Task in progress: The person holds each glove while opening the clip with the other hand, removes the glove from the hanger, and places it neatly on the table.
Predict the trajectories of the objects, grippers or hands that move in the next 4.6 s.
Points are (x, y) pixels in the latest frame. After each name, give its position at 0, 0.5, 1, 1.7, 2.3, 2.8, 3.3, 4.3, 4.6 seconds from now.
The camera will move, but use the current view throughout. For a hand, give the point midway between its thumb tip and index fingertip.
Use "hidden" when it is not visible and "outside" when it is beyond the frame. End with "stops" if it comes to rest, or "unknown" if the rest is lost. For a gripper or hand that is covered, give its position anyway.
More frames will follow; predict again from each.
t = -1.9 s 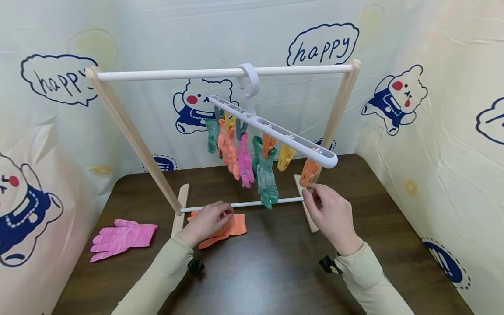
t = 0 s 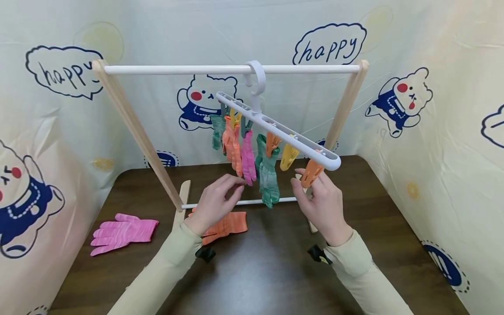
green knit glove: (269, 176) (269, 176) (269, 176) (269, 176) (267, 179) (267, 182) (269, 185) (267, 189) (268, 189)
left hand: (237, 187) (242, 172) (245, 159) (249, 155) (252, 152) (253, 156) (255, 160) (254, 164) (255, 164)
right hand: (288, 177) (282, 171) (270, 161) (262, 148) stops

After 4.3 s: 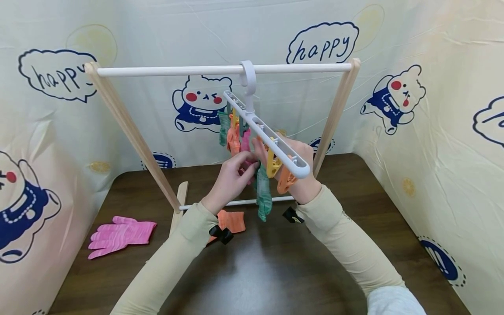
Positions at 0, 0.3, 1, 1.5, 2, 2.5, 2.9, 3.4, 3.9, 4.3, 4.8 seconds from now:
green knit glove: (263, 188) (264, 189) (266, 189) (265, 189) (264, 184) (261, 185) (256, 188) (254, 198) (251, 207) (246, 215) (240, 229)
left hand: (250, 163) (250, 164) (250, 164) (247, 167) (247, 172) (244, 174) (241, 176) (237, 182) (233, 193) (228, 204) (225, 219)
right hand: (257, 150) (260, 152) (260, 151) (262, 151) (261, 144) (259, 145) (264, 151) (263, 167) (270, 175) (276, 177) (281, 180)

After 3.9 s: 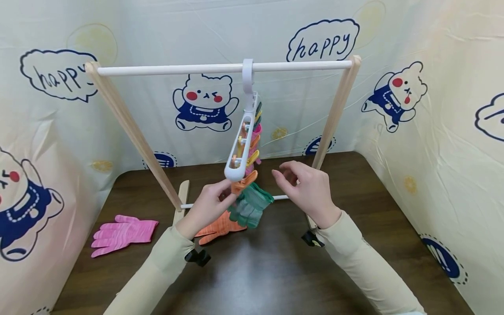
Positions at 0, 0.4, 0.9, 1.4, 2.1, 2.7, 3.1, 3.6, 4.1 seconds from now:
green knit glove: (251, 206) (246, 213) (240, 227) (233, 236) (225, 252) (224, 259) (223, 263) stops
left hand: (234, 191) (229, 203) (226, 218) (221, 228) (223, 242) (220, 242) (218, 243) (224, 241) (229, 222)
right hand: (270, 173) (277, 176) (282, 178) (285, 178) (285, 178) (284, 180) (284, 180) (283, 180) (280, 180)

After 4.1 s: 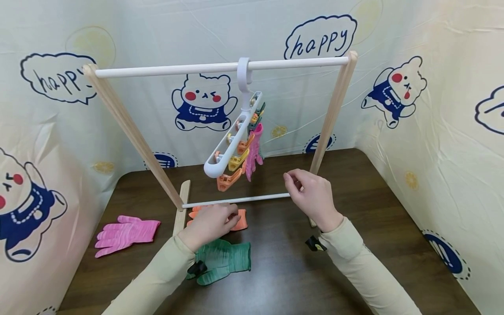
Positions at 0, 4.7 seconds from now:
pink knit glove: (254, 152) (255, 164)
left hand: (230, 220) (244, 167)
right hand: (279, 178) (249, 132)

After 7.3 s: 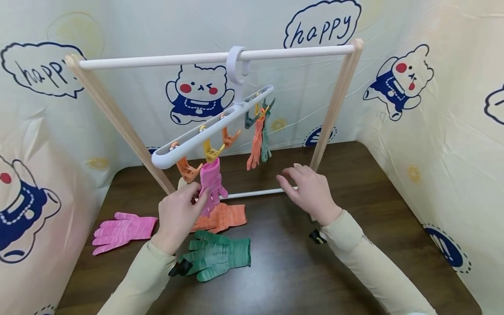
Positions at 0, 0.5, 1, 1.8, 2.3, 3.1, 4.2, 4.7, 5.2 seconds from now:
pink knit glove: (211, 185) (200, 191) (188, 198) (170, 205) (153, 214) (101, 235) (126, 260) (120, 263) (113, 266)
left hand: (198, 193) (184, 198) (169, 202) (147, 208) (129, 214) (68, 236) (101, 274) unknown
right hand: (274, 177) (278, 183) (280, 186) (284, 190) (286, 192) unknown

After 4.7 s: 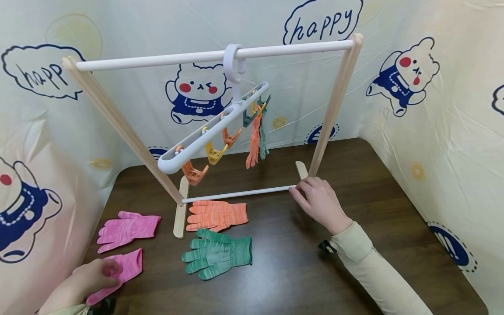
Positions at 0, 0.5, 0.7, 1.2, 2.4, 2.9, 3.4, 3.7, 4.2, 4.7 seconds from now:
right hand: (287, 193) (287, 193) (286, 192) (285, 191) (283, 171) (279, 163) (278, 147) (277, 137) (267, 122) (259, 117)

